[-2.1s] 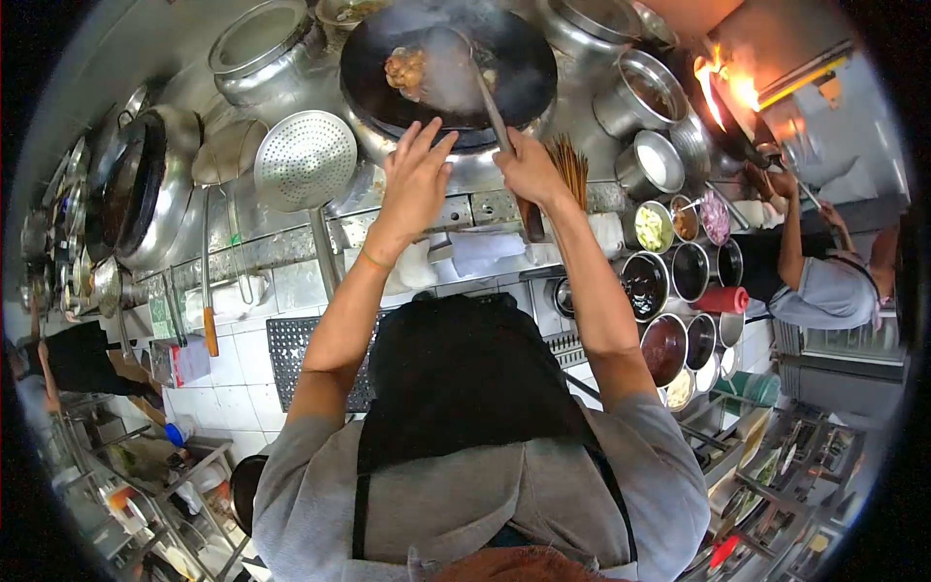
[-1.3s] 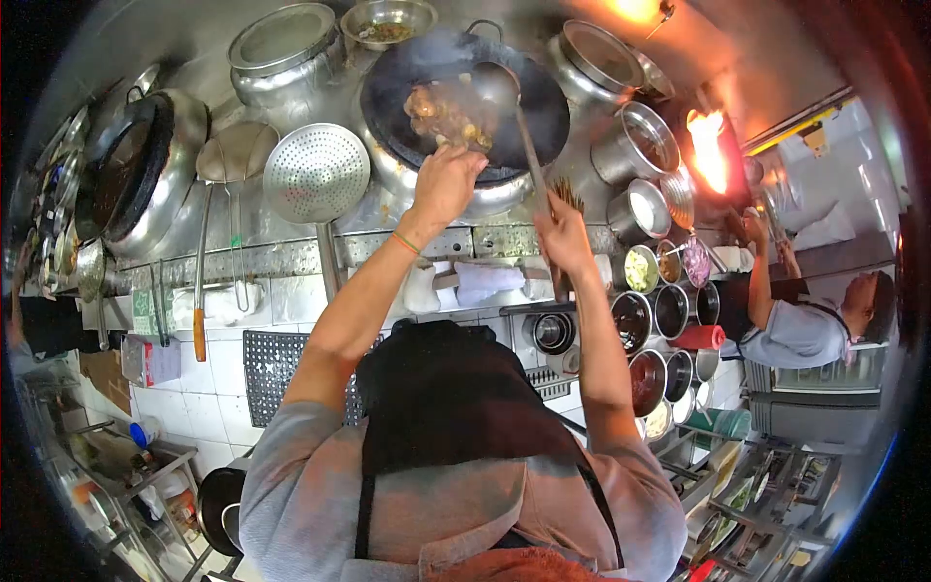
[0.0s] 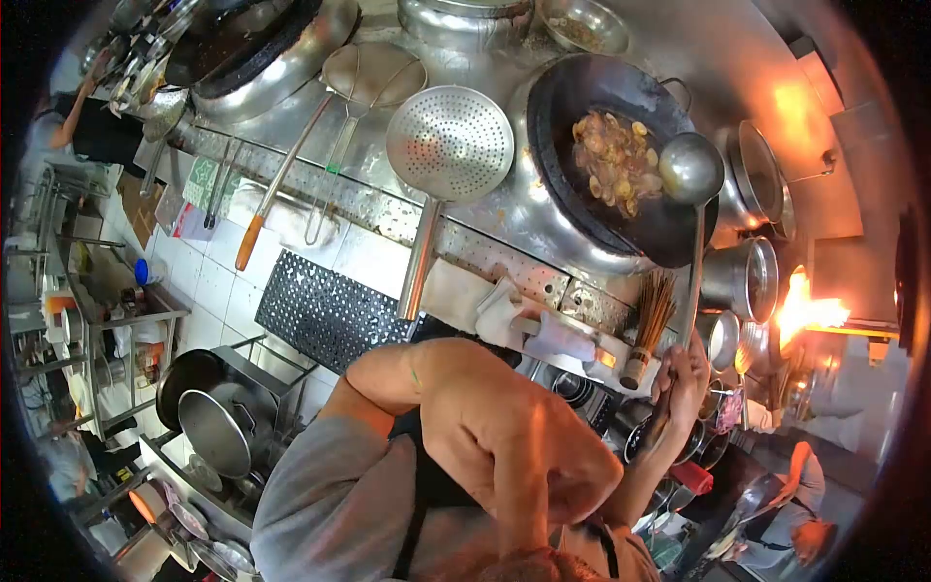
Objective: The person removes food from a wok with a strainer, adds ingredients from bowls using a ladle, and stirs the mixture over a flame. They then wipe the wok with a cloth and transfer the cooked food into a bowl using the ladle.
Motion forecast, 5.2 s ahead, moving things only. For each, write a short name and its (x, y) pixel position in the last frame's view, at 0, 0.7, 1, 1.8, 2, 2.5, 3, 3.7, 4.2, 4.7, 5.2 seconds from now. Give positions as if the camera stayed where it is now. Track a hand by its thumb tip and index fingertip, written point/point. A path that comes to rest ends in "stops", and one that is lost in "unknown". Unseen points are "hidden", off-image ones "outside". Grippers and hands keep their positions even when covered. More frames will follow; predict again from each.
long steel ladle with wooden grip: (697, 255) (664, 239) (687, 253) (673, 335) (682, 356) (653, 392) (656, 429) (663, 458) (660, 489) (646, 495) (632, 508)
small metal seasoning spoon: hidden hidden hidden (654, 539) (654, 539) (654, 539) (660, 529) (623, 562) (620, 544) (615, 541) (621, 560)
left hand: (488, 543)/(504, 573) (458, 381)/(479, 348) (440, 351)/(448, 322) (635, 365)/(641, 350) (638, 374)/(645, 359) (594, 427)/(603, 407) (596, 479)/(605, 450) (638, 469)/(630, 458) (639, 496)/(636, 482) (629, 501)/(626, 489) (617, 510)/(613, 503)
right hand: (679, 344)/(685, 321) (659, 334)/(678, 301) (661, 355)/(685, 328) (596, 390)/(625, 368) (582, 424)/(588, 407) (630, 524)/(630, 517) (661, 527)/(658, 524) (601, 573)/(604, 568) (609, 546)/(611, 545) (605, 549)/(604, 545) (608, 565)/(609, 561)

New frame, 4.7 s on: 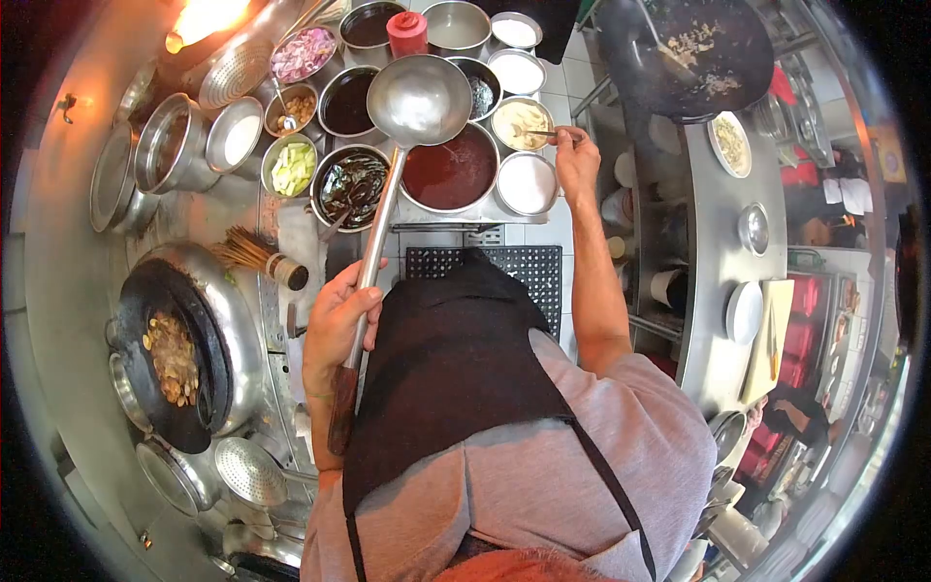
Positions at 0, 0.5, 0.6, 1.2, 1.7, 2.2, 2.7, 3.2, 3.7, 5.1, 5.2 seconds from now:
long steel ladle with wooden grip: (381, 221) (422, 213) (410, 207) (405, 204) (405, 193) (413, 172) (401, 181) (390, 179) (412, 200) (179, 542) (177, 544)
small metal seasoning spoon: (538, 132) (563, 121) (542, 131) (547, 126) (535, 84) (546, 76) (522, 41) (541, 47) hidden hidden hidden
left hand: (377, 289)/(385, 262) (414, 269)/(424, 248) (403, 274)/(412, 252) (398, 273)/(406, 252) (398, 260)/(405, 240) (409, 224)/(418, 210) (399, 242)/(408, 225) (392, 236)/(401, 221) (420, 245)/(429, 226) (304, 549)/(294, 537) (342, 555)/(334, 546)
right hand: (563, 130)/(558, 132) (584, 128)/(578, 125) (563, 136)/(559, 133) (582, 132)/(578, 132) (546, 89)/(543, 87) (580, 96)/(572, 90) (532, 48)/(533, 46) (563, 62)/(558, 60) (585, 156)/(583, 152) (171, 527)/(180, 530) (171, 534)/(176, 535)

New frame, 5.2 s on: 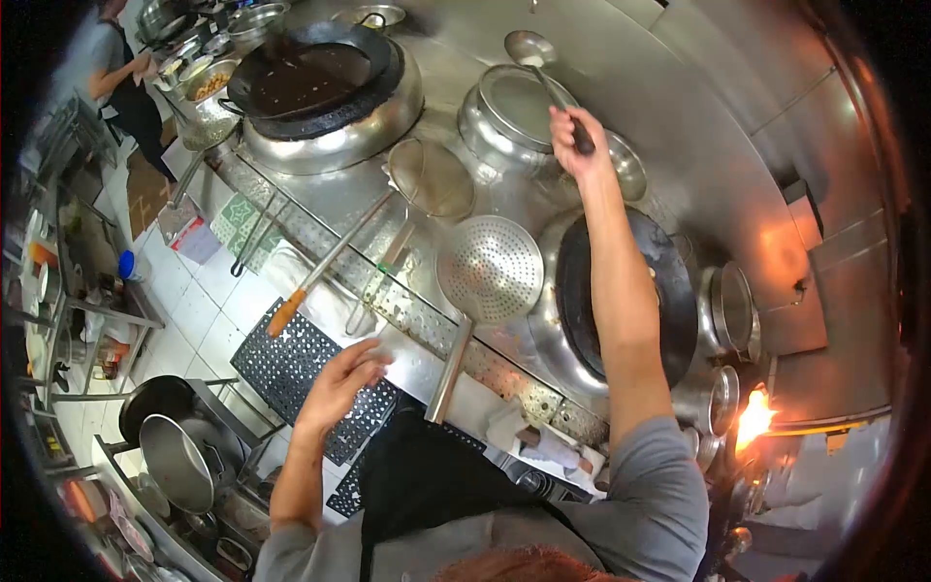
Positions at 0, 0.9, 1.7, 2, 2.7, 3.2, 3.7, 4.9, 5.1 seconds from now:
long steel ladle with wooden grip: (551, 90) (673, 244) (682, 362) (675, 356) (673, 380) (676, 381) (652, 382) (670, 405) (671, 446)
black wok with clams: (633, 298) (633, 298) (633, 298) (633, 298) (633, 298) (633, 298) (633, 298) (622, 342) (634, 328)
left hand: (373, 365)/(378, 343) (378, 384)/(381, 358) (521, 414)/(532, 398) (526, 465)/(542, 459) (543, 479)/(536, 481) (554, 471)/(545, 473) (639, 442)/(632, 435) (607, 444)/(589, 445) (638, 413)/(624, 415)
right hand: (569, 107)/(558, 110) (693, 266)/(677, 259) (682, 404)/(671, 392) (681, 413)/(675, 401) (649, 442)/(656, 431) (663, 453)/(676, 434) (655, 447)/(667, 426) (661, 471)/(675, 453) (676, 516)/(688, 495)

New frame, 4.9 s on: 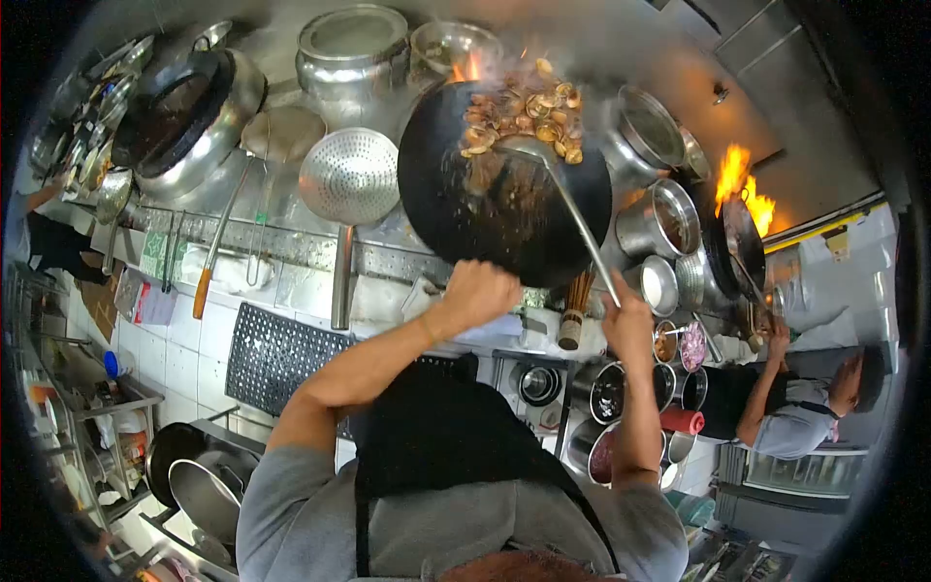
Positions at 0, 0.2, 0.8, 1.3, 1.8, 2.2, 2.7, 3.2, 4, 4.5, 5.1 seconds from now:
long steel ladle with wooden grip: (577, 218) (600, 262) (603, 210) (549, 202) (568, 195) (568, 214) (577, 197) (566, 233) (601, 218) (554, 178) (591, 259)
black wok with clams: (503, 182) (507, 163) (504, 162) (504, 148) (509, 155) (509, 169) (505, 152) (514, 146) (490, 135) (490, 135) (507, 145)
left hand: (518, 284)/(500, 293) (532, 235)/(519, 244) (523, 239)/(507, 247) (532, 212)/(519, 218) (528, 219)/(513, 226) (536, 240)/(521, 245) (525, 210)/(513, 218) (521, 208)/(507, 214) (472, 374)/(473, 379) (487, 315)/(507, 314) (535, 213)/(517, 213)
right hand: (609, 298)/(615, 271) (653, 345)/(656, 315) (610, 306)/(609, 295) (555, 221)/(547, 229) (583, 265)/(579, 242) (573, 246)/(566, 249) (578, 283)/(590, 249) (558, 301)/(563, 275) (599, 278)/(607, 259) (596, 234)/(587, 201) (631, 340)/(631, 306)

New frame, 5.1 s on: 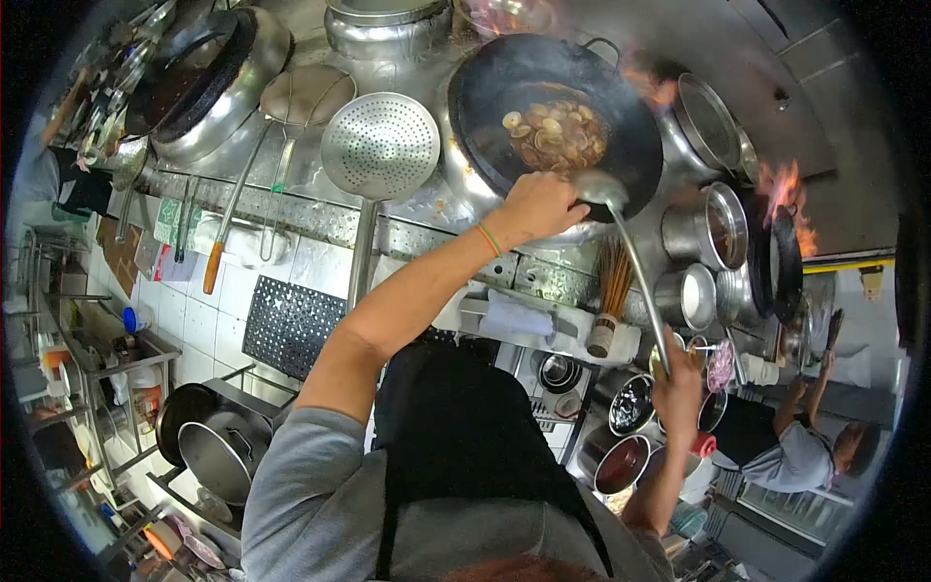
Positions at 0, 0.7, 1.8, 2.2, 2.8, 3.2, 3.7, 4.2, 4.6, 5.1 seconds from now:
long steel ladle with wooden grip: (637, 269) (651, 215) (636, 177) (635, 221) (736, 297) (718, 234) (632, 204) (623, 261) (647, 205) (624, 264)
black wok with clams: (559, 128) (557, 156) (557, 128) (557, 128) (557, 128) (557, 128) (557, 125) (554, 161) (550, 156) (561, 131)
bunched white cloth: (447, 290) (447, 290) (453, 284) (424, 297) (491, 280) (501, 187) (530, 195) (545, 252) (510, 269) (543, 205)
left hand: (584, 210)/(563, 207) (562, 269)/(539, 275) (471, 314)/(436, 273) (406, 283)/(412, 273) (487, 256)/(496, 253) (467, 157)/(506, 168) (543, 172)/(543, 184) (549, 224)/(561, 237) (515, 239)/(523, 246) (554, 178)/(556, 191)
right hand: (664, 365)/(671, 330) (663, 306)/(676, 272) (621, 263)/(638, 237) (609, 310)/(617, 295) (737, 330)/(735, 314) (717, 311)/(723, 276) (639, 280)/(652, 253) (653, 339)/(654, 302) (649, 284)/(661, 258) (638, 320)/(645, 286)

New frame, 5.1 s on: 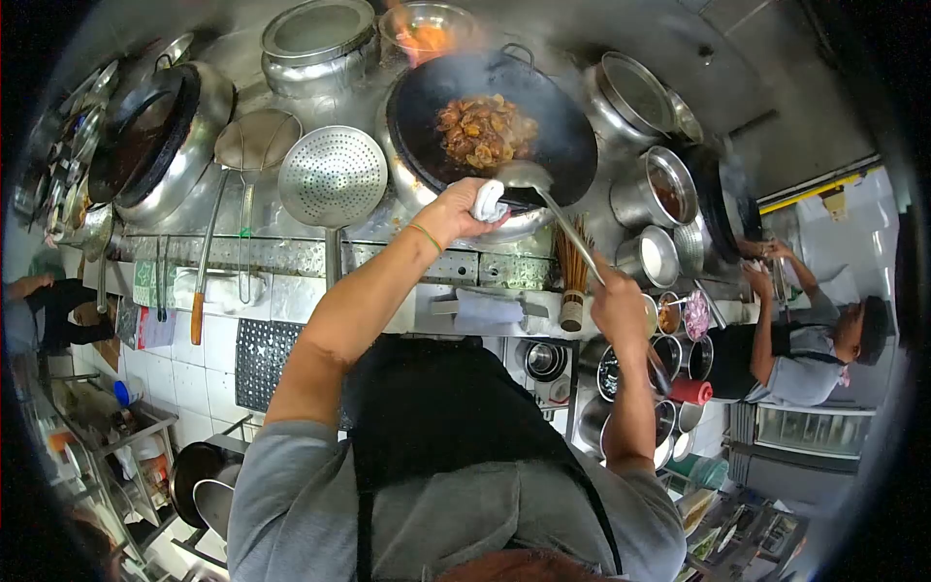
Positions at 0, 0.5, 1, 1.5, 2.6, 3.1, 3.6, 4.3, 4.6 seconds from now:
long steel ladle with wooden grip: (573, 237) (549, 203) (576, 256) (582, 221) outside (474, 34) (525, 162) (555, 230) (541, 191)
black wok with clams: (495, 131) (492, 143) (492, 150) (497, 142) (472, 105) (472, 105) (505, 128) (491, 144) (488, 142)
bunched white cloth: (489, 201) (487, 203) (482, 219) (479, 223) (164, 375) (293, 252) (477, 199) (485, 221) (476, 213)
left hand: (495, 175)/(499, 186) (492, 191)/(498, 197) (486, 196)/(490, 204) (483, 204)/(487, 213) (157, 370)/(171, 358) (295, 238)/(314, 232) (488, 170)/(491, 187) (492, 205)/(497, 214) (481, 195)/(488, 205)
right hand: (598, 285)/(597, 253) (561, 227)/(564, 200) (601, 308)/(602, 273) (578, 284)/(589, 259) outside (478, 28)/(482, 30) (555, 198)/(544, 163) (579, 282)/(583, 247) (560, 241)/(563, 207)

